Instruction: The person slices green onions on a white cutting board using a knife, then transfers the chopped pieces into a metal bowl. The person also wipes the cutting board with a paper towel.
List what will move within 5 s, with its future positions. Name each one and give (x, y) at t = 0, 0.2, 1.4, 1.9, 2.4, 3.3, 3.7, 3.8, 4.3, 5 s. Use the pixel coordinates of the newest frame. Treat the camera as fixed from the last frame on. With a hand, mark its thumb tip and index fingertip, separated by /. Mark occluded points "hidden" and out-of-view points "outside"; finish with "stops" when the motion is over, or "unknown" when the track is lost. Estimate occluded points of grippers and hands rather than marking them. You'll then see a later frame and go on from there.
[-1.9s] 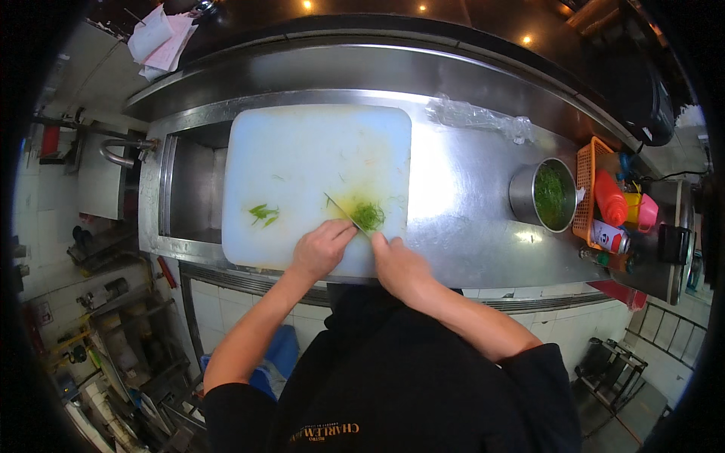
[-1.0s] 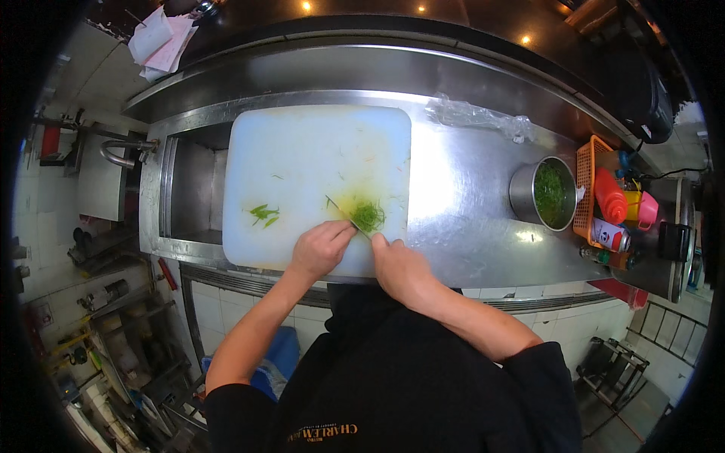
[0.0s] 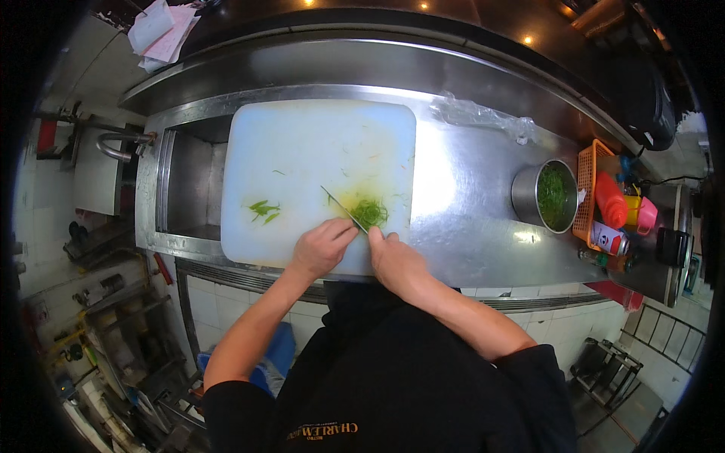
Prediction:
right hand: (380, 250)/(381, 242) (381, 253)/(382, 246) (382, 254)/(383, 247) (379, 252)/(378, 243) (385, 262)/(386, 255) (379, 254)/(379, 247) (386, 265)/(387, 257) (383, 259)/(384, 252) (377, 256)/(377, 246) (377, 259)/(379, 252)

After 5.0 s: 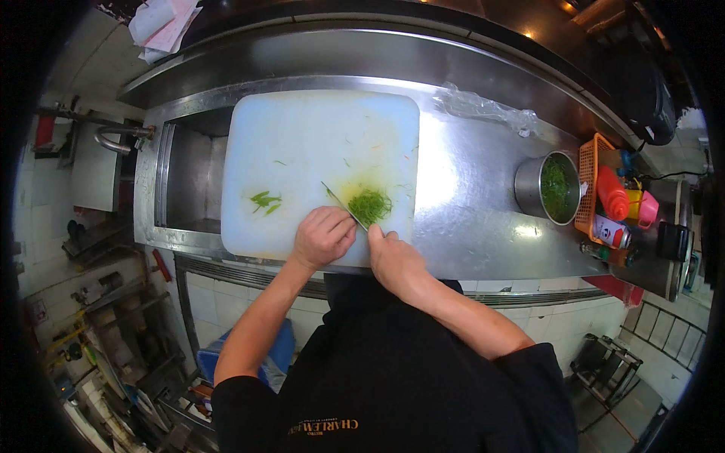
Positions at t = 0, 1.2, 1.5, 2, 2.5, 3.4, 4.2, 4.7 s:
green-handled kitchen knife: (358, 221) (396, 216) (440, 193) (402, 143) stops
finely sliced green onions: (370, 205) (376, 184) (376, 184) (379, 180) (366, 196) (556, 177) (548, 168) hidden
left hand: (351, 226)/(351, 221) (378, 247)/(383, 213) (344, 212)/(336, 179) (366, 193)/(369, 181) (363, 202)/(359, 199) (303, 207)/(304, 201) (343, 223)/(337, 200) (344, 222)/(339, 201)
right hand: (380, 250)/(382, 243) (418, 244)/(419, 229) (468, 217)/(471, 201) (401, 168)/(391, 155) (374, 205)/(368, 194) (552, 179)/(553, 171) (547, 179)/(541, 168) (523, 187)/(518, 180)

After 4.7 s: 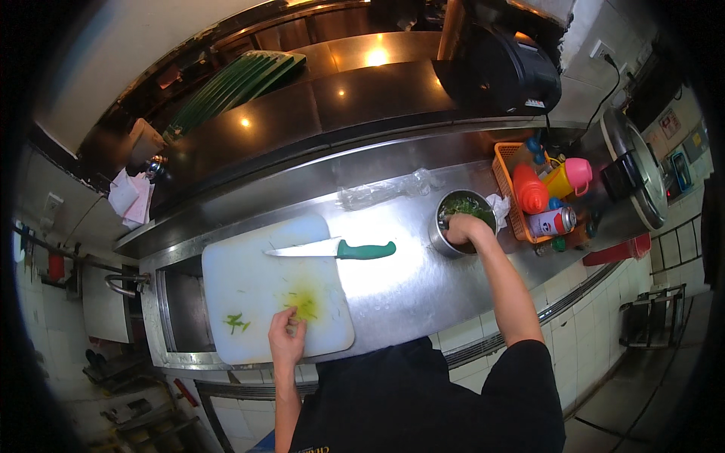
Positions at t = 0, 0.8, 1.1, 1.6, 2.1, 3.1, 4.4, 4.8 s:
green-handled kitchen knife: (328, 248) (328, 248) (328, 248) (328, 248) (328, 248) (328, 248) (316, 295) (355, 274)
left hand: (303, 324)/(294, 309) (303, 315)/(298, 310) (300, 316)/(294, 311) (297, 316)/(293, 310) (301, 316)/(297, 310) (295, 316)/(290, 308) (336, 307)/(313, 271) (268, 314)/(236, 298)
right hand: (448, 235)/(446, 230) (458, 243)/(449, 229) (468, 232)/(459, 217) (481, 208)/(471, 196) (474, 220)/(465, 208) (468, 224)/(457, 214) (366, 303)/(360, 291) (398, 279)/(391, 270)

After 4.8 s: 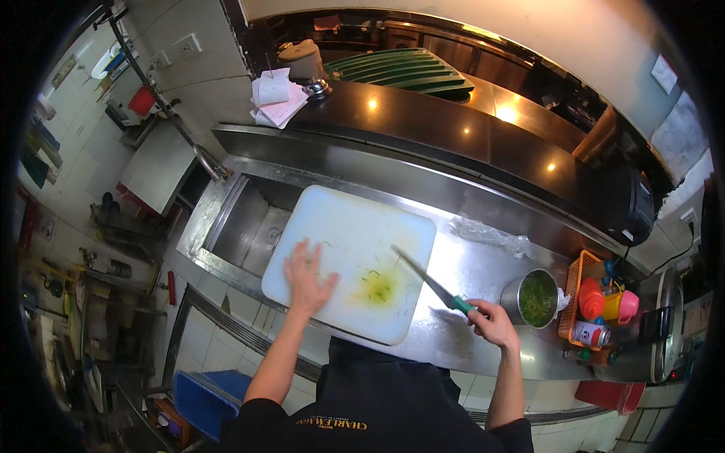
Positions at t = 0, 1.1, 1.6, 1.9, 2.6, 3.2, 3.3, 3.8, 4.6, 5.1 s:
green-handled kitchen knife: (437, 288) (424, 305) (450, 286) (418, 330) (338, 295) (289, 276) (287, 273) (283, 242) (284, 283) (366, 251)
coarse green onion scraps: (321, 265) (321, 265) (321, 265) (321, 265) (311, 256) (259, 240) (256, 238) (238, 219) (241, 204) (110, 327)
left hand: (336, 276)/(317, 245) (324, 251)/(321, 234) (315, 260)/(317, 241) (317, 259)/(318, 240) (299, 244)/(302, 227) (282, 239)/(299, 236) (283, 239)/(300, 236) (283, 251)/(295, 246) (269, 211)/(275, 205) (128, 345)/(133, 346)
right hand: (468, 311)/(464, 302) (441, 334)/(440, 328) (469, 305)/(469, 303) (431, 360)/(433, 356) (327, 328)/(338, 325) (289, 303)/(300, 301) (288, 300)/(298, 297) (287, 280)/(293, 276) (300, 324)/(304, 316) (388, 278)/(391, 283)

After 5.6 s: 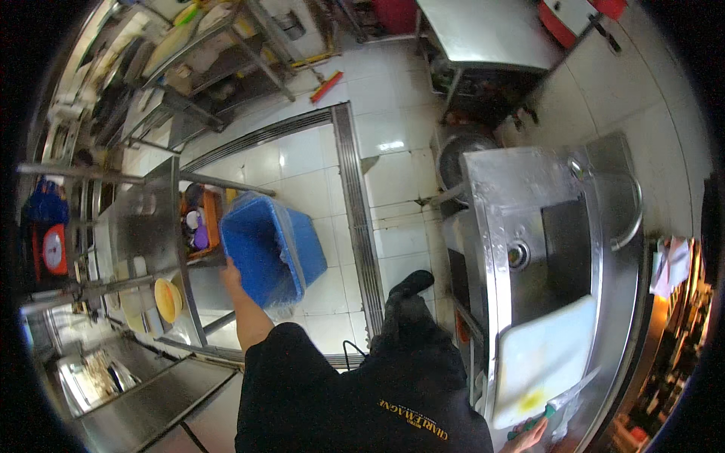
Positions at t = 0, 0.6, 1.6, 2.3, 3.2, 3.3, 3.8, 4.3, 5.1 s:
green-handled kitchen knife: (563, 400) (505, 422) (506, 350) (515, 400) (554, 299) (552, 311) (519, 409) (523, 365) (550, 369)
left hand: (227, 258)/(229, 266) (426, 206)/(431, 197) (536, 273)/(537, 276) unknown
right hand: (543, 420)/(547, 415) (488, 431)/(484, 427) (483, 368)/(481, 366) (496, 405)/(491, 403) (537, 335)/(550, 316) (537, 349)/(549, 327) (494, 421)/(502, 417) (494, 381)/(507, 380) (517, 389)/(531, 388)

